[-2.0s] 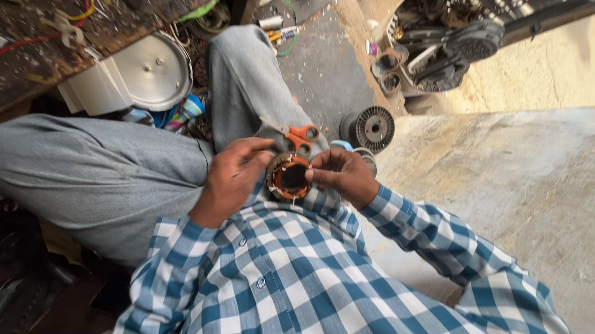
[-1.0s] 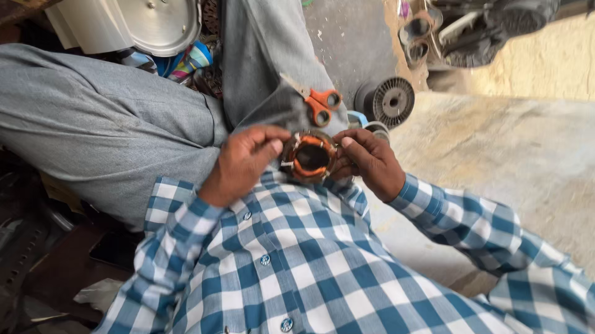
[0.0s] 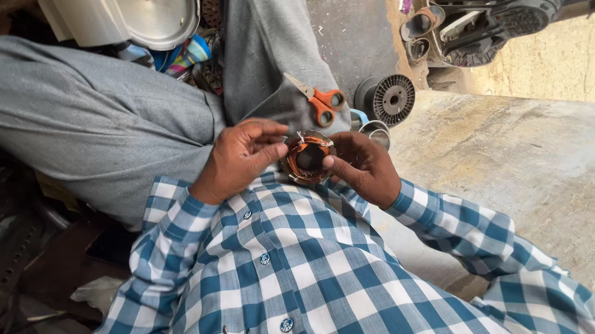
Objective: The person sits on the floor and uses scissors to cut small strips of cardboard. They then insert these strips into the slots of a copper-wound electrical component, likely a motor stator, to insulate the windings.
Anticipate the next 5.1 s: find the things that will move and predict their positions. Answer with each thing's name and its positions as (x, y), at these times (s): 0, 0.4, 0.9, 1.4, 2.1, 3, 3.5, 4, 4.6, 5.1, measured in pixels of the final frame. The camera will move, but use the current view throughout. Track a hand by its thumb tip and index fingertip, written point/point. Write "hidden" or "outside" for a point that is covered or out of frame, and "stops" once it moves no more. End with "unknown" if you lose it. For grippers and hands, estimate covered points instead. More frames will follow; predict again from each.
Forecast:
copper-wound motor stator: (308, 158) (301, 160) (277, 179) stops
orange-handled scissors: (315, 97) (315, 97) (299, 127) (280, 124) (164, 220) outside outside outside outside outside
yellow cardboard sheet: hidden hidden hidden (38, 188) outside outside outside (17, 241) (22, 238) (40, 237)
left hand: (286, 148)/(288, 129) (293, 159)/(290, 135) (253, 180)/(241, 150) (72, 242)/(47, 243) outside (37, 273)/(25, 258) (41, 273)/(27, 259) (53, 267)/(36, 256) (54, 268)/(42, 259) (58, 268)/(47, 258)
right hand: (329, 162)/(329, 140) (325, 168)/(323, 153) (337, 129)/(325, 106) (316, 118)/(302, 87) (258, 175)/(213, 135) (196, 278)/(146, 259) (180, 275)/(134, 260) (173, 278)/(132, 259) (167, 277)/(125, 261) (167, 274)/(128, 260)

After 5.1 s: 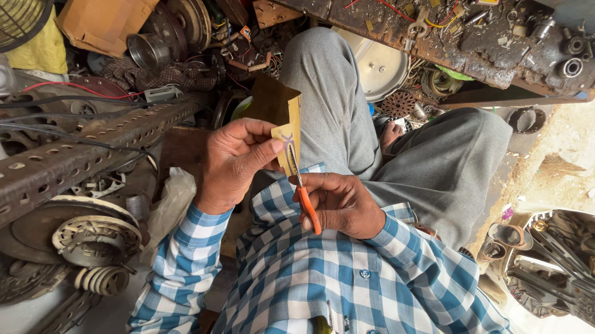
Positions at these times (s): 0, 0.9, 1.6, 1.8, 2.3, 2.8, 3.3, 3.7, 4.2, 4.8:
orange-handled scissors: (303, 192) (304, 188) (331, 198) (348, 210) (361, 205) (357, 196) (358, 191) (351, 190) (357, 203) (356, 203)
yellow cardboard sheet: (279, 116) (277, 115) (262, 100) stops
short yellow cardboard strip: hidden hidden (284, 146) (313, 152) (387, 162) (383, 156) (368, 152) (374, 154) (381, 165) (380, 165)
left hand: (278, 145)/(278, 133) (285, 155)/(287, 146) (274, 148)/(273, 125) (293, 141)/(289, 129) (366, 153)/(361, 144) (361, 150)/(355, 141) (345, 135)/(355, 132) (357, 156)/(360, 157) (358, 158)/(361, 166) (361, 157)/(361, 165)
right hand: (311, 219)/(294, 181) (309, 216)/(297, 182) (335, 229)/(324, 189) (350, 243)/(347, 198) (359, 243)/(361, 192) (354, 229)/(358, 182) (356, 222)/(360, 179) (345, 223)/(354, 184) (359, 242)/(355, 192) (359, 239)/(356, 191)

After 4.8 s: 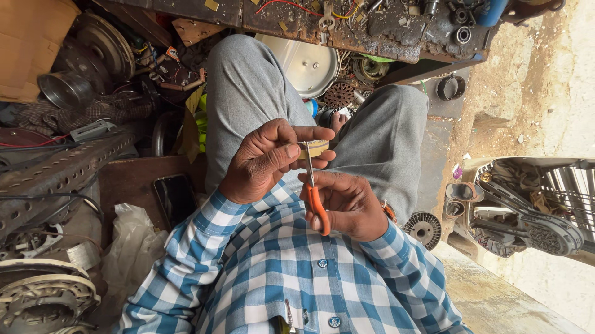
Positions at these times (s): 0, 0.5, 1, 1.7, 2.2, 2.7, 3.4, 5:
copper-wound motor stator: (387, 212) (387, 212) (387, 212) (387, 212) (387, 212) (387, 212) (379, 215) (348, 227)
orange-handled scissors: (312, 190) (368, 181) (410, 170) (403, 182) (414, 174) stops
short yellow cardboard strip: (314, 148) (306, 141) (320, 0) (341, 111) (363, 143) (384, 172) hidden hidden
left hand: (294, 146)/(297, 153) (284, 135)/(289, 143) outside (333, 102)/(339, 95) (413, 191)/(429, 183) (382, 167)/(386, 163) (394, 189)/(401, 183) (378, 29)/(372, 15)
right hand: (317, 223)/(304, 179) (366, 200)/(365, 161) (405, 197)/(409, 187) (410, 191)/(417, 176) (407, 208)/(416, 193) (417, 208)/(426, 198) (408, 204)/(412, 193) (431, 192)/(443, 182)

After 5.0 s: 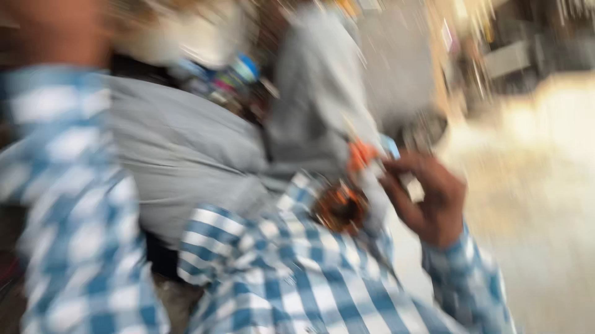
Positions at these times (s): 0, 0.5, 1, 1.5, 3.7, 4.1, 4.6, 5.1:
copper-wound motor stator: (339, 208) (339, 208) (333, 195) (339, 193) (326, 236) stops
orange-handled scissors: (359, 148) (359, 148) (359, 148) (359, 148) (389, 136) (387, 132) (327, 194) (226, 256)
yellow cardboard sheet: hidden hidden hidden hidden (123, 195) (123, 195) (81, 225) (128, 240)
small yellow cardboard piece: hidden (416, 189) (384, 204) hidden hidden hidden hidden hidden
left hand: (221, 24)/(204, 10) (411, 230)/(403, 210) (385, 225)/(366, 216) (372, 215)/(360, 215) outside (183, 221)/(155, 214) (92, 251)/(81, 244) (140, 270)/(128, 260)
right hand: (382, 177)/(390, 161) (422, 186)/(412, 184) (390, 210)/(389, 204) (382, 213)/(385, 208) (396, 157)/(391, 130) (397, 154)/(385, 123) (339, 218)/(309, 181) (250, 282)/(211, 262)

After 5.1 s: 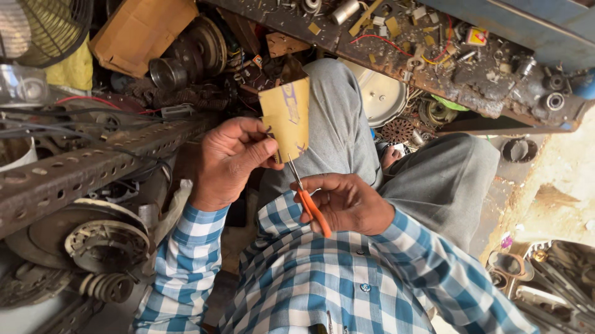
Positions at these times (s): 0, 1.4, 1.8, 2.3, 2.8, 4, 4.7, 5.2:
orange-handled scissors: (303, 195) (292, 191) (291, 192) (294, 193) (292, 190) (293, 193) (288, 192) (281, 187)
yellow cardboard sheet: (285, 116) (283, 126) (281, 126) (281, 126) (280, 126) (284, 141) stops
left hand: (269, 141)/(269, 128) (268, 147)/(265, 134) (266, 146)/(264, 134) (265, 147)/(264, 134) (266, 148)/(264, 136) (269, 154)/(268, 144) (275, 155)/(272, 141) (267, 160)/(267, 148)
right hand: (320, 224)/(298, 186) (301, 217)/(286, 182) (300, 220)/(284, 182) (303, 223)/(284, 184) (300, 218)/(284, 183) (300, 220)/(286, 190) (295, 220)/(280, 184) (287, 216)/(276, 180)

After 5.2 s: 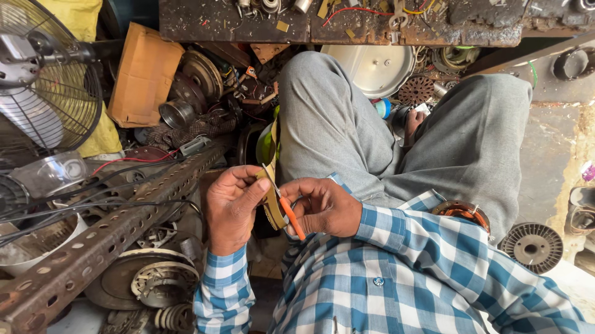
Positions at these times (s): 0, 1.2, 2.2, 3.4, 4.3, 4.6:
orange-handled scissors: (284, 202) (350, 194) (346, 193) (349, 197) stops
yellow cardboard sheet: (273, 158) (263, 140) (263, 140) (263, 140) hidden hidden
long yellow cardboard strip: (272, 204) (346, 153) (340, 151) (343, 152) (345, 158) (345, 163)
left hand: (261, 182)/(259, 171) (321, 152)/(309, 145) (341, 159)/(344, 145) (339, 156)/(340, 152) (343, 160)/(346, 157) (344, 165)/(345, 162)
right hand: (294, 229)/(276, 198) (351, 227)/(343, 183) (348, 222)/(341, 183) (352, 229)/(342, 188) (349, 228)/(341, 194) (350, 231)/(341, 202)

